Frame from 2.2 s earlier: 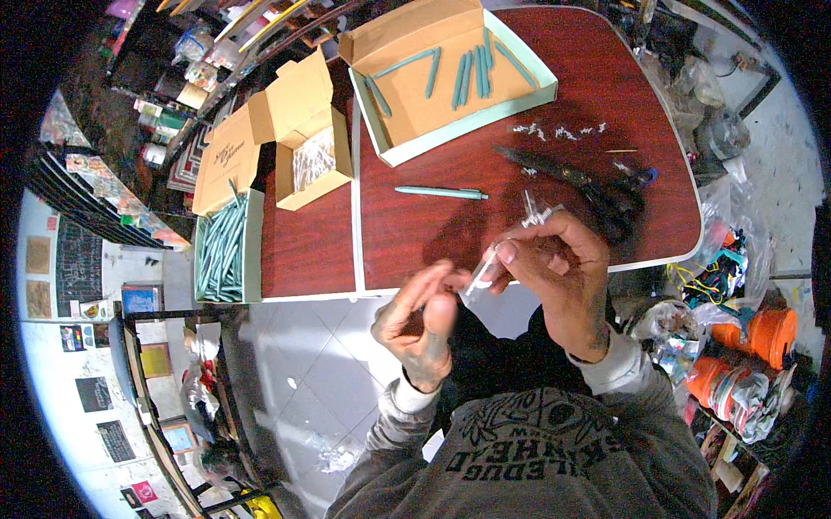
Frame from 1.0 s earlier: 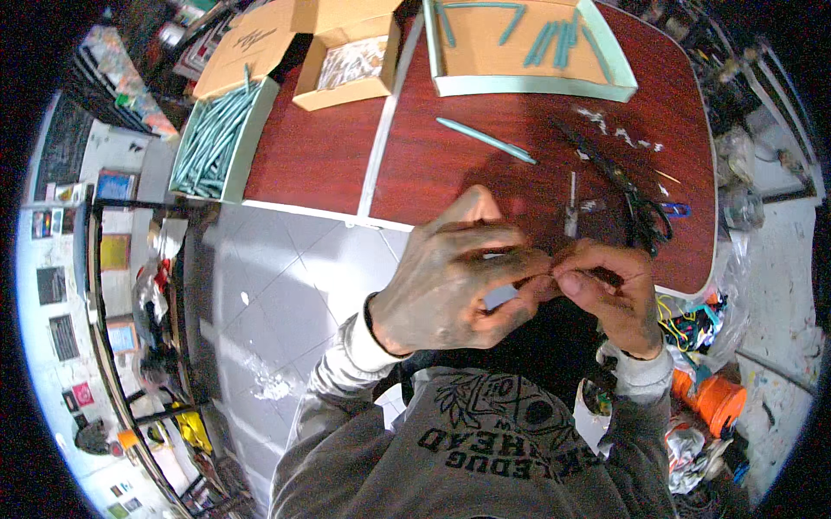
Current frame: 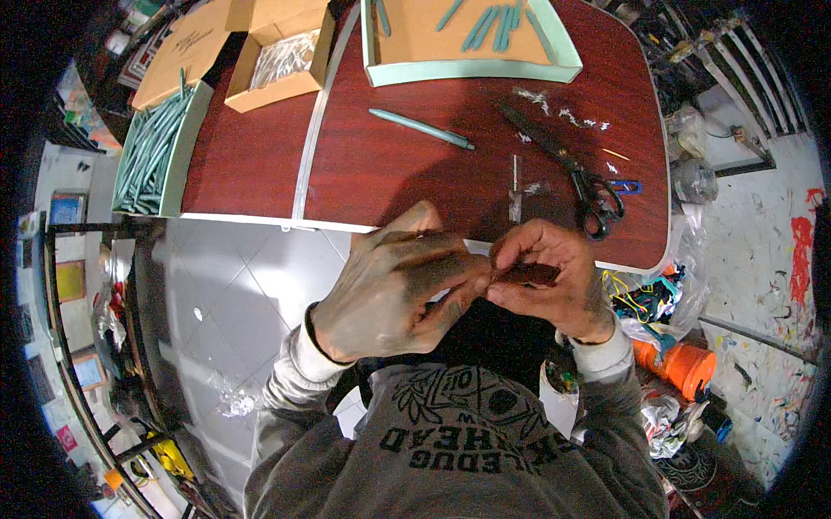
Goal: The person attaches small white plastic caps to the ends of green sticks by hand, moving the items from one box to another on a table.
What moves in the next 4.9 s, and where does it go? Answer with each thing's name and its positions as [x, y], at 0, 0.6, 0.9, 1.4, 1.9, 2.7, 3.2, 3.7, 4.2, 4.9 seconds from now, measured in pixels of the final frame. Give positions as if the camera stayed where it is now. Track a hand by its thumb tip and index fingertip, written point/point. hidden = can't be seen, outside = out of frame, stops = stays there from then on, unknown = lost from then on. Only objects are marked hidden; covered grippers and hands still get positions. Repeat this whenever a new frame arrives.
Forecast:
clear sticker strip with white lettering: hidden [456, 292] [459, 288] [464, 300] [459, 294] [461, 296] [466, 294] [477, 293] [473, 298] [479, 304]
left hand: [468, 289]/[483, 275] [450, 273]/[458, 260] [444, 280]/[456, 263] [456, 299]/[469, 276] [449, 286]/[458, 264] [452, 285]/[452, 275] [459, 285]/[462, 271] [459, 296]/[463, 282] [456, 299]/[466, 290] [461, 304]/[473, 288]
right hand: [492, 294]/[499, 263] [494, 276]/[482, 263] [486, 287]/[479, 276] [475, 306]/[483, 286] [483, 301]/[479, 284] [474, 312]/[476, 285] [483, 307]/[483, 285] [497, 289]/[487, 292] [480, 315]/[484, 297] [494, 331]/[489, 304]

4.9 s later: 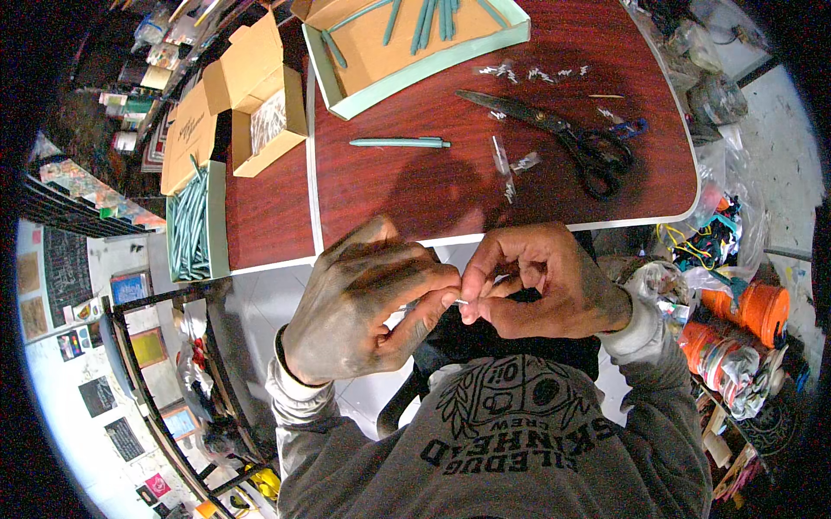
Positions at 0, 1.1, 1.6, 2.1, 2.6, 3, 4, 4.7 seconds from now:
clear sticker strip with white lettering: [461, 302] hidden hidden hidden hidden hidden [450, 277] [419, 289]
left hand: [445, 305]/[448, 289] [436, 287]/[428, 289] [432, 293]/[438, 291] [437, 302]/[437, 292] [439, 296]/[435, 278] [437, 296]/[433, 278] [446, 308]/[439, 261] [420, 285]/[404, 275]
right hand: [479, 327]/[476, 300] [478, 315]/[473, 290] [474, 306]/[482, 289] [463, 322]/[479, 294] [470, 299]/[492, 277] [469, 302]/[479, 281] [468, 286]/[468, 278] [448, 265]/[448, 226]

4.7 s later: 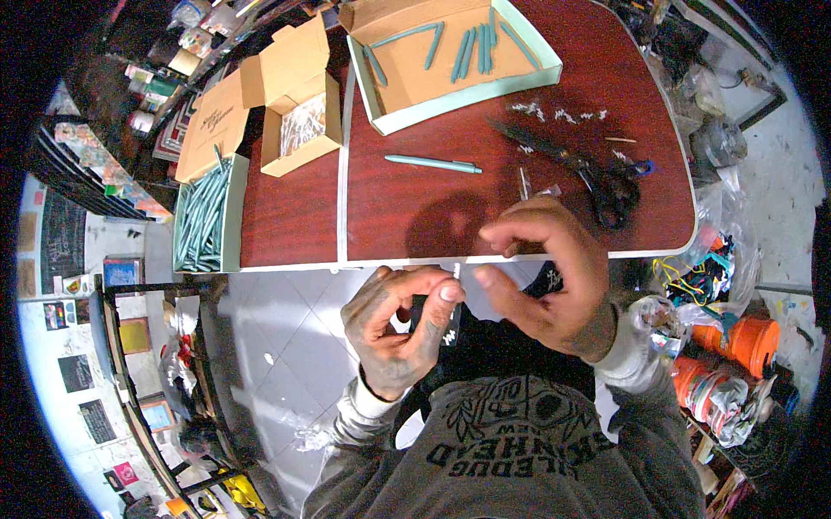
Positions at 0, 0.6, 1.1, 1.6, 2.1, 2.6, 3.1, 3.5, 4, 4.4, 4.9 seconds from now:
teal green pen: [434, 163] [434, 163] [434, 163] [440, 162] [437, 165] [413, 173] [413, 177] [416, 179] [421, 181] stops
clear sticker strip with white lettering: [454, 296] [444, 248] [479, 197] [495, 143] [434, 141] [419, 174] [418, 183] stops
left hand: [455, 292]/[441, 282] [446, 264]/[434, 248] [400, 207]/[397, 189] [394, 175]/[395, 165] [388, 182]/[397, 171] [387, 191]/[397, 163] [389, 194]/[396, 178] [390, 196]/[399, 181] [388, 199]/[405, 182] [391, 206]/[405, 188] [386, 206]/[403, 188]
right hand: [488, 274]/[495, 238] [461, 268]/[454, 238] [486, 214]/[484, 205] [503, 145]/[502, 148] [444, 140]/[450, 147] [428, 169]/[440, 177] [426, 176]/[435, 177] [429, 175]/[436, 176] [431, 174]/[440, 178] [433, 176]/[443, 176] [430, 176]/[442, 171]

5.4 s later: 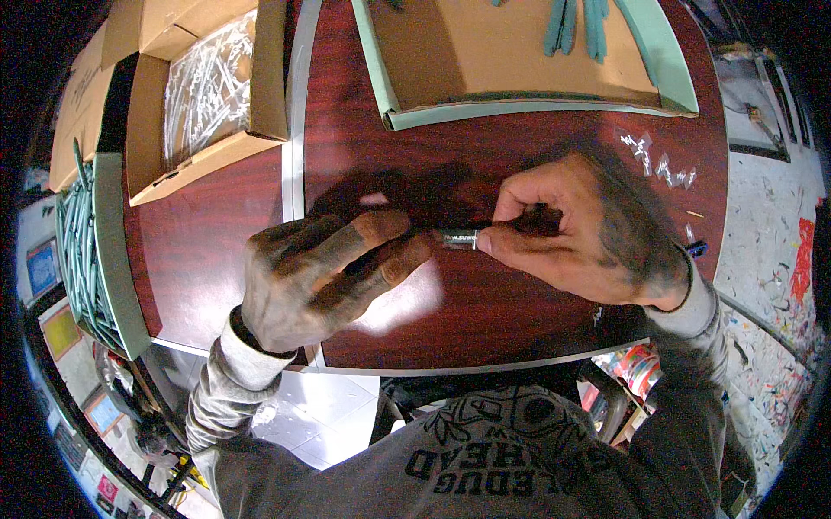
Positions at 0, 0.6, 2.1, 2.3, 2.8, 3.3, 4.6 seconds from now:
teal green pen: [457, 237] [467, 240] [464, 238] [463, 236] [464, 245] [470, 252] [468, 254]
clear sticker strip with white lettering: [461, 240] [470, 243] [465, 241] [473, 239] [468, 250] [473, 254] [473, 262]
left hand: [386, 272]/[424, 243] [388, 271]/[423, 242] [421, 271]/[422, 251] [439, 266]/[429, 245] [433, 274]/[430, 241] [438, 278]/[435, 242] [411, 295]/[429, 278]
right hand: [493, 243]/[518, 233] [518, 247]/[541, 241] [499, 250]/[527, 242] [499, 245]/[524, 239] [505, 251]/[529, 247] [507, 263]/[528, 254] [506, 278]/[526, 262]

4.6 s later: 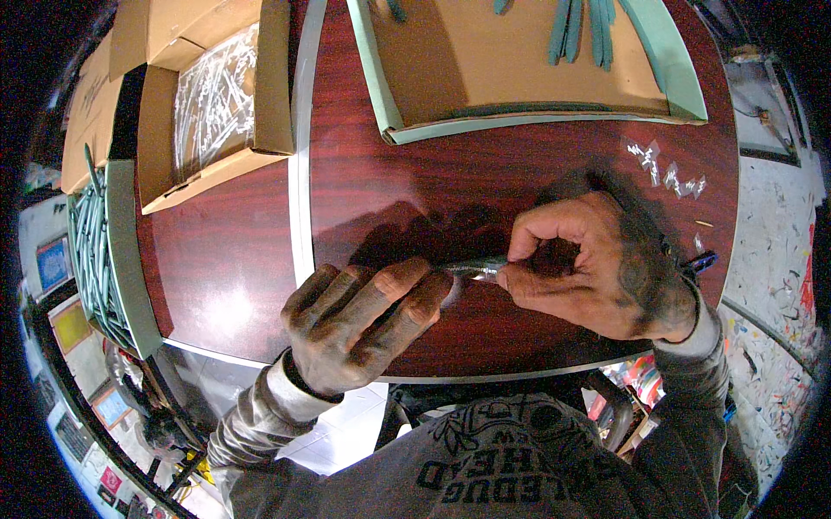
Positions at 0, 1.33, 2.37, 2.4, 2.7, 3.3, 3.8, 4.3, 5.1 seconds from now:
left hand: [418, 304]/[435, 289] [417, 311]/[443, 288] [406, 325]/[442, 288] [406, 325]/[442, 288] [407, 319]/[441, 286] [416, 311]/[440, 293] [407, 325]/[440, 287] [410, 324]/[449, 292] [417, 324]/[458, 292]
right hand: [511, 291]/[531, 275] [505, 294]/[528, 286] [507, 292]/[532, 287] [507, 291]/[531, 288] [512, 287]/[534, 278] [518, 265]/[544, 257] [518, 259]/[544, 255] [514, 261]/[541, 254] [515, 273]/[545, 261]

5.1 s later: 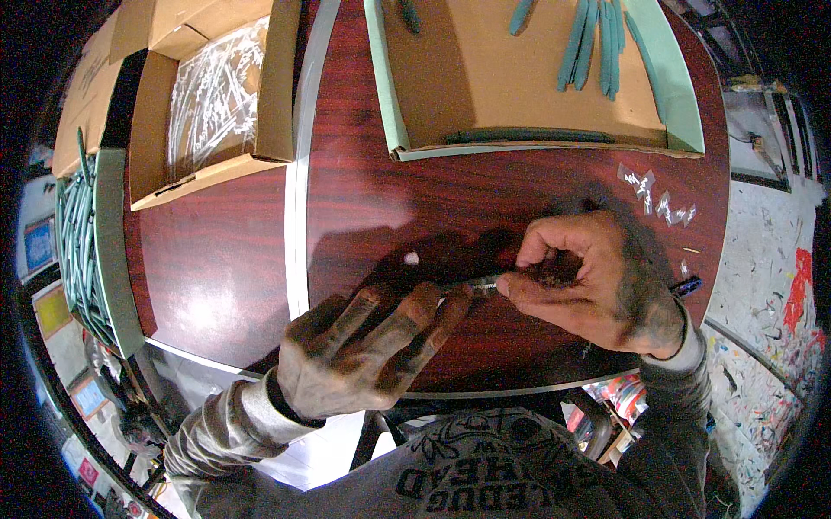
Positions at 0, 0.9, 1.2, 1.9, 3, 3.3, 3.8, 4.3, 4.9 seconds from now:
teal green pen: [473, 284] [480, 284] [481, 283] [484, 284] [488, 284] [486, 287] [484, 293] stops
left hand: [408, 340]/[451, 310] [405, 341]/[442, 317] [401, 340]/[442, 320] [405, 334]/[448, 323] [414, 331]/[443, 315] [408, 333]/[456, 317] [422, 325]/[443, 285] [413, 323]/[442, 291] [413, 327]/[436, 296]
right hand: [508, 294]/[538, 283] [525, 281]/[550, 274] [523, 281]/[548, 277] [523, 284]/[551, 278] [534, 285]/[550, 271] [525, 291]/[544, 280] [523, 306]/[546, 295] stops

